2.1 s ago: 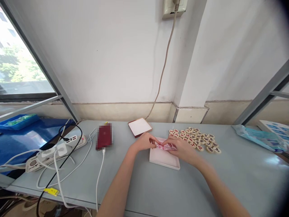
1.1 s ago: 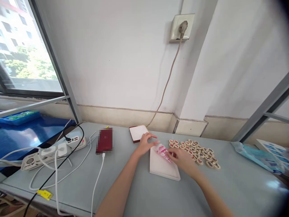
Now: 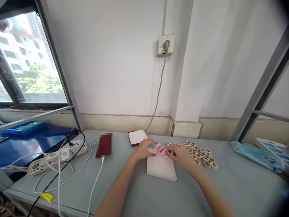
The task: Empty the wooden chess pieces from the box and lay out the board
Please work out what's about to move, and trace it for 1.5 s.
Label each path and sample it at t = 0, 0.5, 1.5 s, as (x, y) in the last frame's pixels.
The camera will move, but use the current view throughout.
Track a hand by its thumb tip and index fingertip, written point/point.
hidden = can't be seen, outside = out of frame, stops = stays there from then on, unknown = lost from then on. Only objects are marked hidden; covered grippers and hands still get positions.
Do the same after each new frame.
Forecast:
folded plastic chess board sheet with pink grid: (163, 151) (158, 150) (156, 162)
left hand: (157, 157)/(158, 145) (158, 152)/(158, 151) (150, 151)/(157, 156)
right hand: (166, 150)/(167, 158) (164, 151)/(162, 155) (162, 170)/(157, 163)

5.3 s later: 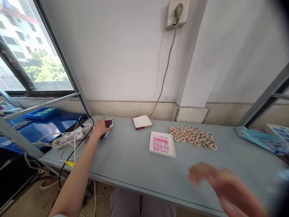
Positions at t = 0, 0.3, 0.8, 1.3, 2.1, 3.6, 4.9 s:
round wooden chess piece: hidden (180, 138) (180, 136) (157, 134) (156, 136) hidden (156, 137)
left hand: (111, 128)/(103, 118) (133, 124)/(132, 119) (154, 130)/(155, 131) (154, 130)/(156, 127) (155, 133)/(158, 133) (158, 134)/(156, 134) (158, 136)/(156, 135)
right hand: (198, 184)/(189, 171) (180, 140)/(178, 137) (178, 138)/(179, 137) (156, 135)/(157, 133) (157, 138)/(157, 134) (167, 135)/(165, 134) (174, 134)/(171, 133)

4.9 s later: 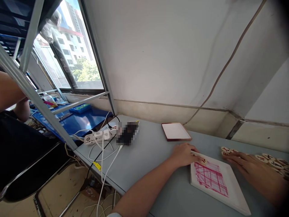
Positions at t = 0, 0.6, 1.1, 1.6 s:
round wooden chess piece: hidden (235, 162) (228, 159) (211, 165)
right hand: (233, 162)/(224, 157) (230, 164)/(228, 162) (226, 162)/(221, 157) (217, 167)/(211, 164)

